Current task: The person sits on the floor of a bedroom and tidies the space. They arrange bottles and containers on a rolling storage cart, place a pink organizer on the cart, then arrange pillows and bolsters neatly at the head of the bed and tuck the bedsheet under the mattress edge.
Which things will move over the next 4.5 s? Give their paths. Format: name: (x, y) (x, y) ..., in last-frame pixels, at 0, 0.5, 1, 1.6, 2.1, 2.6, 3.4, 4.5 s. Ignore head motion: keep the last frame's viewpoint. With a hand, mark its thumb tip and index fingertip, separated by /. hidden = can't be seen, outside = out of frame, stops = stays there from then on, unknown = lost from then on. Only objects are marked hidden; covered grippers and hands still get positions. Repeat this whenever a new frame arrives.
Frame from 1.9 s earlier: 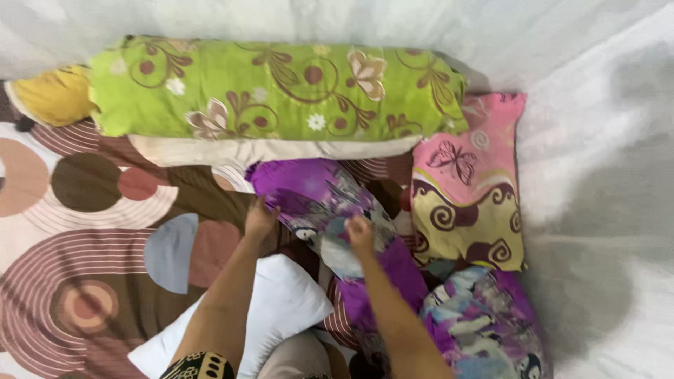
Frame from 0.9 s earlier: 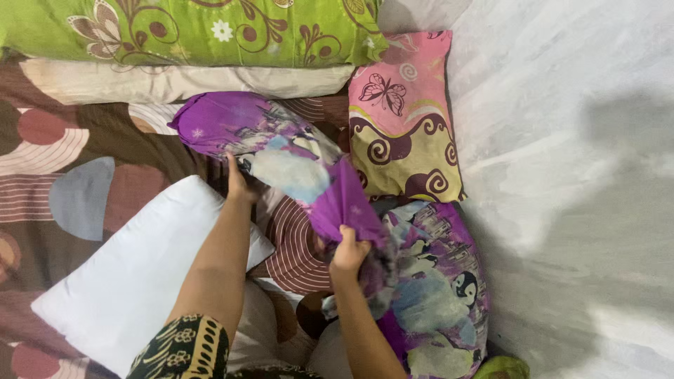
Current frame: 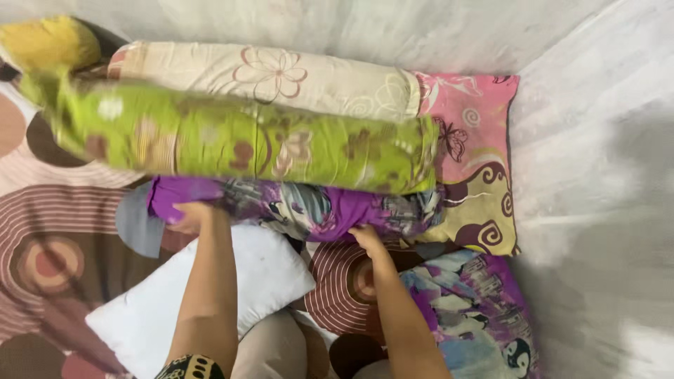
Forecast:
purple penguin bolster: (300, 211) (297, 211) (297, 211) (297, 209) (287, 218) (258, 90) (270, 78) (275, 83)
green floral bolster: (242, 137) (250, 143) (311, 134) (270, 185) stops
left hand: (185, 192)/(182, 207) (165, 159)/(174, 160) (206, 152)/(217, 152) (195, 193)/(186, 206) (161, 209)/(155, 212) (60, 85)/(41, 72) (237, 107)/(206, 77) (223, 113)/(206, 97)
right hand: (347, 222)/(350, 223) (353, 166)/(348, 176) (431, 179)/(422, 180) (373, 228)/(361, 235) (403, 210)/(408, 213) (448, 106)/(455, 103) (393, 114)/(404, 126) (358, 140)/(381, 126)

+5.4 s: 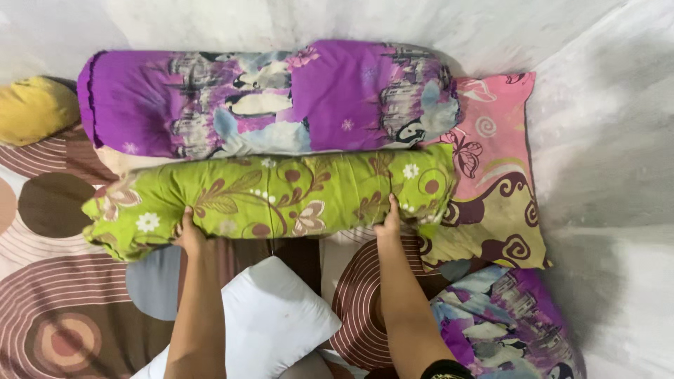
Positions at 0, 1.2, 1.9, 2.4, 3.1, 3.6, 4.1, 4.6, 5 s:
green floral bolster: (276, 197) (491, 336) stops
purple penguin pillow: (505, 332) (505, 332) (536, 377) outside outside (512, 370) (518, 366) (521, 369) outside
left hand: (189, 210)/(175, 215) (287, 264)/(275, 252) (436, 302)/(423, 304) (500, 313)/(499, 311) (483, 277)/(481, 266) (426, 287)/(421, 276) (447, 277)/(441, 275) (505, 336)/(505, 328) (496, 330)/(493, 314)
right hand: (392, 192)/(382, 194) (397, 294)/(394, 294) outside outside (526, 375)/(530, 367) (448, 362)/(474, 332) (429, 318)/(448, 302) (442, 285)/(450, 284) (442, 326)/(444, 314)

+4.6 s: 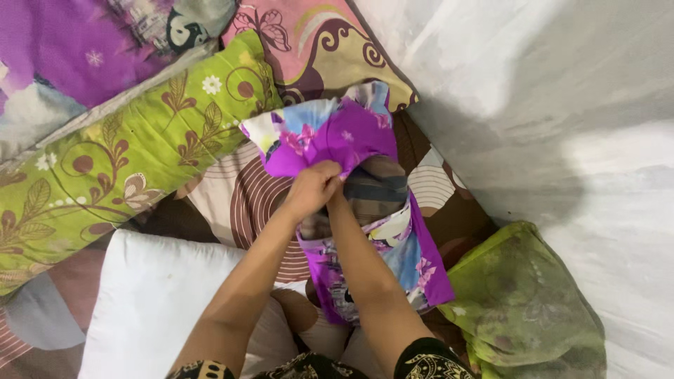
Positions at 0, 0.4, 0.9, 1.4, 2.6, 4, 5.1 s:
purple penguin pillow: (348, 200) (346, 205) (346, 211) (336, 206) (334, 200) (437, 187) (421, 186)
left hand: (333, 179)/(331, 173) (335, 180)/(329, 167) (341, 160)/(339, 162) (319, 271)/(306, 247) (310, 202)/(307, 202) (316, 182)/(324, 188) (322, 161)/(293, 167)
right hand: (318, 168)/(326, 164) (313, 202)/(314, 191) (336, 211)/(336, 184) (340, 219)/(344, 214) (382, 210)/(383, 201) (379, 258)/(380, 232) (480, 237)/(492, 240)

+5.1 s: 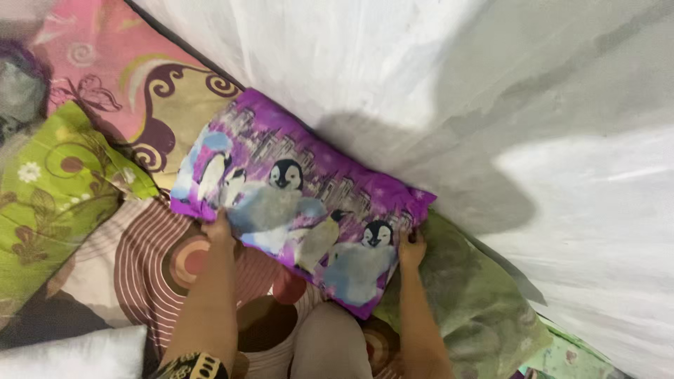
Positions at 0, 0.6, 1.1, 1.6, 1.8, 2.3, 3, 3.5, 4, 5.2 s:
purple penguin pillow: (300, 200) (297, 196) (287, 202) (276, 238) stops
small white pillow: (79, 358) (79, 358) (79, 358) (79, 358) (79, 358) (79, 358) outside (159, 374) (277, 342) (308, 362)
left hand: (223, 199)/(199, 214) (163, 169)/(158, 177) (327, 204)/(317, 172) (311, 231)/(298, 201) (279, 240)/(258, 210) (135, 377)/(89, 378) outside (139, 369)/outside (310, 328)/(268, 328) (405, 325)/(387, 295)
right hand: (400, 221)/(416, 218) (378, 261)/(387, 256) (386, 211)/(403, 205) (363, 257)/(368, 228) (344, 287)/(345, 254) (222, 298)/(217, 273) outside/(163, 378) (197, 335)/(220, 297) (343, 312)/(350, 283) (482, 347)/(467, 345)

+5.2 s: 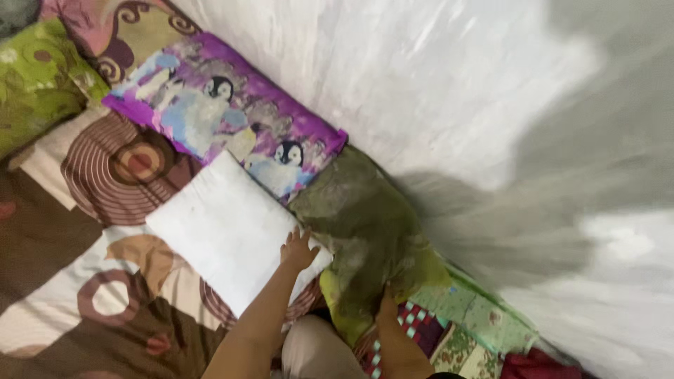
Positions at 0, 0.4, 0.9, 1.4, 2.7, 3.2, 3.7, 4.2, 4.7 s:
faded olive green pillow: (369, 237) (344, 211) (454, 367) outside (70, 333) stops
brown circle-patterned bedsheet: (95, 263) (95, 263) (95, 263) (95, 263) (227, 358) (226, 348) (234, 349) (235, 355) (236, 349)
left hand: (317, 248)/(306, 225) (316, 260)/(302, 245) (311, 259)/(331, 244) outside (338, 347)/(324, 333) (347, 371)/(339, 373) (362, 288)/(358, 280) (386, 295)/(379, 292) (362, 298)/(356, 298)
right hand: (386, 272)/(382, 280) (358, 244)/(358, 247) outside (156, 317)/(155, 285) (415, 216)/(418, 224) (414, 227)/(419, 231) (389, 243)/(390, 242) (402, 204)/(397, 209) (388, 188)/(381, 192)

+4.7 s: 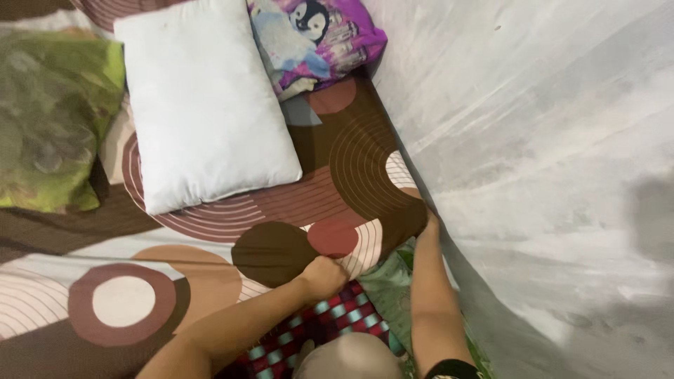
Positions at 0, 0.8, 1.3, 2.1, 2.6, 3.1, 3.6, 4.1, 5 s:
small white pillow: (205, 105) (212, 122) (266, 250) (254, 348) stops
faded olive green pillow: (51, 118) (51, 118) (51, 118) outside outside (47, 252) (307, 227) (379, 238) (391, 228)
brown circle-patterned bedsheet: (190, 258) (78, 268) (78, 268) (78, 268) (78, 268) (78, 268) (78, 268) (78, 268) (1, 317)
left hand: (339, 281)/(333, 279) (213, 199)/(198, 203) (257, 215)/(268, 219) (120, 235)/(92, 261) (161, 242)/(162, 246) outside (134, 176)/(162, 160) (328, 265)/(326, 260) outside/(32, 356)
right hand: (423, 196)/(413, 198) (302, 160)/(310, 160) (394, 229)/(404, 203) (248, 224)/(260, 204) (175, 228)/(190, 231) (191, 221)/(196, 224) (438, 318)/(435, 278) (491, 314)/(484, 304) (203, 299)/(219, 265)

